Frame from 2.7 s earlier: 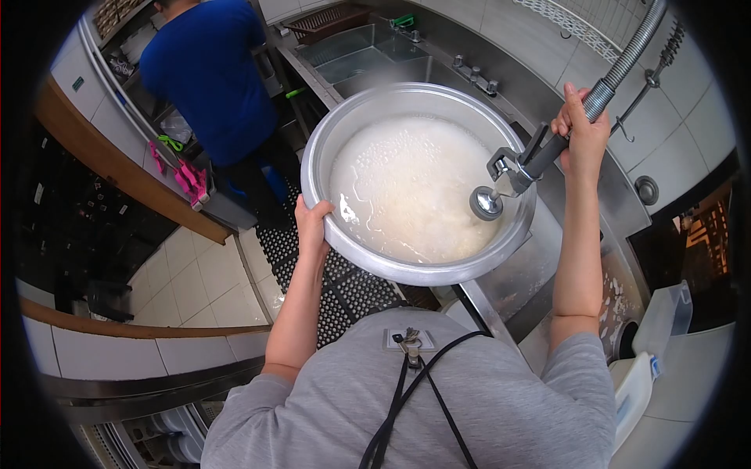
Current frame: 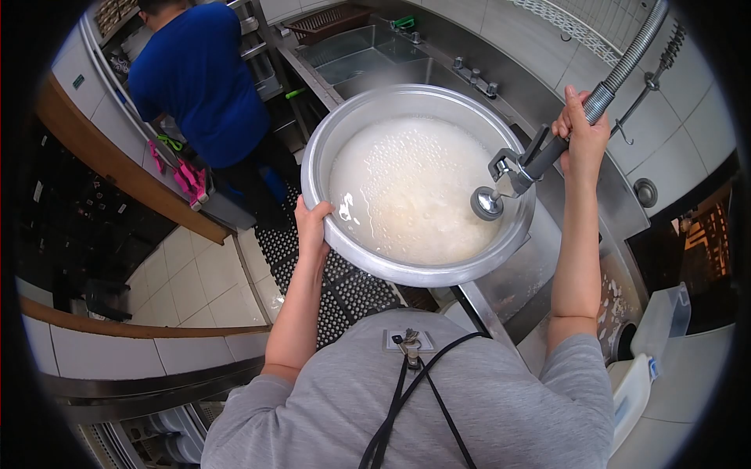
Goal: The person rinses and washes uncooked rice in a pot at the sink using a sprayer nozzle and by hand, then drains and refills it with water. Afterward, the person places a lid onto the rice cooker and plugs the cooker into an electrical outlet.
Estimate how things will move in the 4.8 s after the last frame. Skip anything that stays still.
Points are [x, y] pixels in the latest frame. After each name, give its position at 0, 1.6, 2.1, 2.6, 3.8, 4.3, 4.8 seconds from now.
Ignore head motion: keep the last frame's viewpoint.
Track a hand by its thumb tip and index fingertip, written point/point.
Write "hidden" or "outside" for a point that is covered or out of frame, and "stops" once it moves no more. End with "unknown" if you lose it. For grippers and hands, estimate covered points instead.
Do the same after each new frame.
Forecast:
sprayer nozzle with spring hose: [530, 163] hidden hidden [529, 159] [532, 158] [589, 150] [549, 174]

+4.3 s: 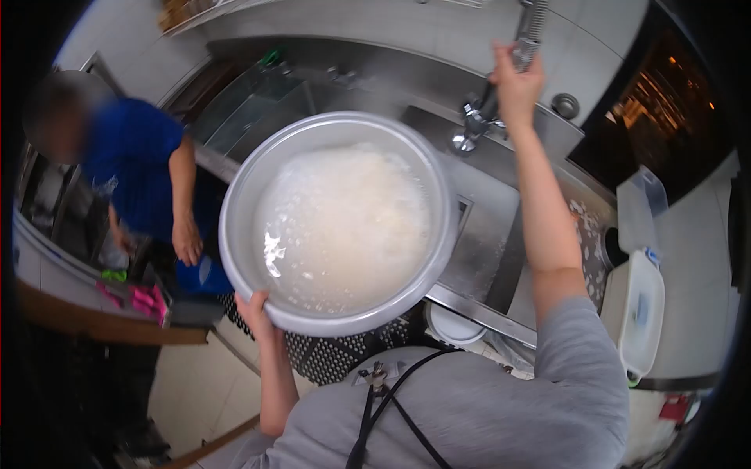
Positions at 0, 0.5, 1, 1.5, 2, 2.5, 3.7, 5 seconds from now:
large metal rice pot: [338, 223] [336, 219] [323, 224] [322, 224] [342, 214] [363, 202] stops
sprayer nozzle with spring hose: [483, 111] [456, 148] [456, 148] [456, 148] [456, 148] [456, 148] hidden hidden
left hand: [262, 292]/[251, 275] [261, 294]/[253, 279] [250, 294]/[249, 285] [217, 259]/[212, 257] [316, 191]/[305, 186] [403, 145]/[406, 133] [610, 413]/[609, 410] [661, 411]/[661, 408]
right hand: [497, 46]/[507, 48] [491, 126]/[490, 124] [504, 135]/[506, 137] [512, 118]/[511, 122] [518, 163]/[522, 157] [577, 441]/[580, 435] outside outside

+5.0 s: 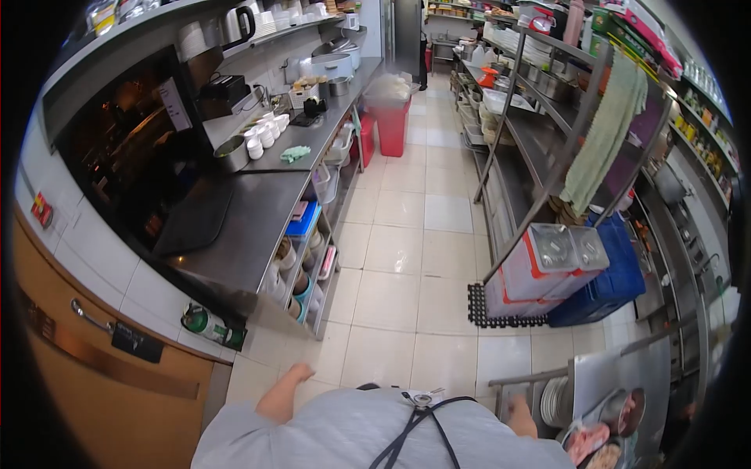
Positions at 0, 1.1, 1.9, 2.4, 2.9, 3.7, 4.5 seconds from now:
steel rice cooker lid: [336, 46] [336, 46] [336, 46] [336, 46] [337, 46] [334, 48] [406, 43]
left hand: [314, 373]/[307, 376] [353, 215]/[350, 217] [374, 73]/[371, 74] [355, 57]/[349, 56] [353, 57]/[351, 56] [355, 57]/[353, 56] [412, 85]/[410, 84]
right hand: [500, 401]/[504, 403] [456, 143]/[458, 144] [468, 125]/[471, 126] [395, 56]/[394, 56] [341, 44]/[341, 42] [337, 41]/[334, 40] [411, 39]/[409, 37]

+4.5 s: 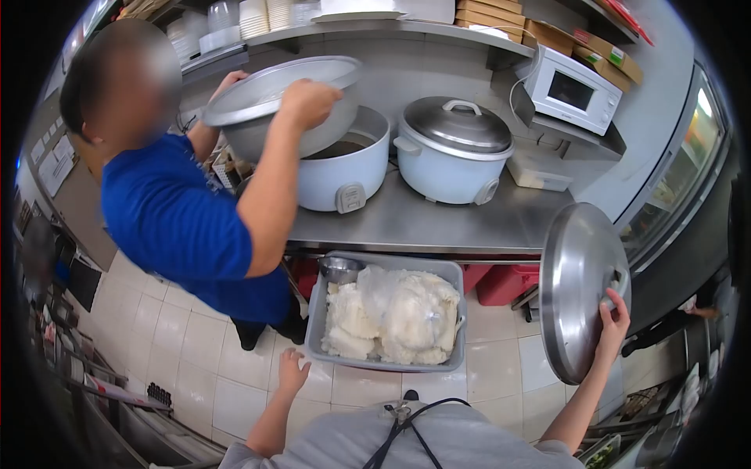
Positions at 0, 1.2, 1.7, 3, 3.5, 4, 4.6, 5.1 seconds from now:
steel rice cooker lid: [584, 293] [603, 299] [598, 283] [365, 109] [327, 138] stops
left hand: [309, 365]/[303, 357] [308, 423]/[301, 423] [307, 428]/[300, 429] [298, 458]/[293, 462] [298, 447]/[294, 452] [288, 427]/[283, 431] [273, 398]/[268, 398] [265, 395]/[258, 398]
right hand: [602, 306]/[608, 291] [622, 312]/[629, 299] [617, 295]/[623, 281] [355, 94]/[350, 88] [315, 127]/[313, 121] [429, 135]/[436, 129] [488, 195]/[487, 194] [478, 190]/[472, 196]

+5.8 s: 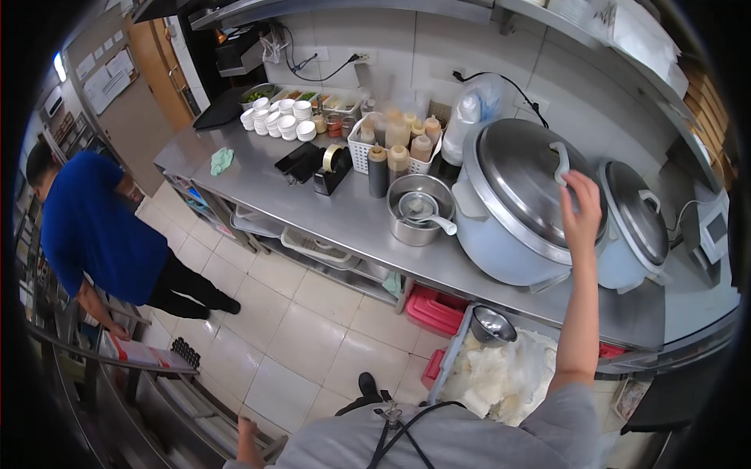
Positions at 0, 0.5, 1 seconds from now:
left hand: [254, 420]/[249, 417] [248, 337]/[246, 349] [285, 321]/[280, 331]
right hand: [569, 190]/[571, 176] [531, 100]/[533, 90] [460, 77]/[461, 76]

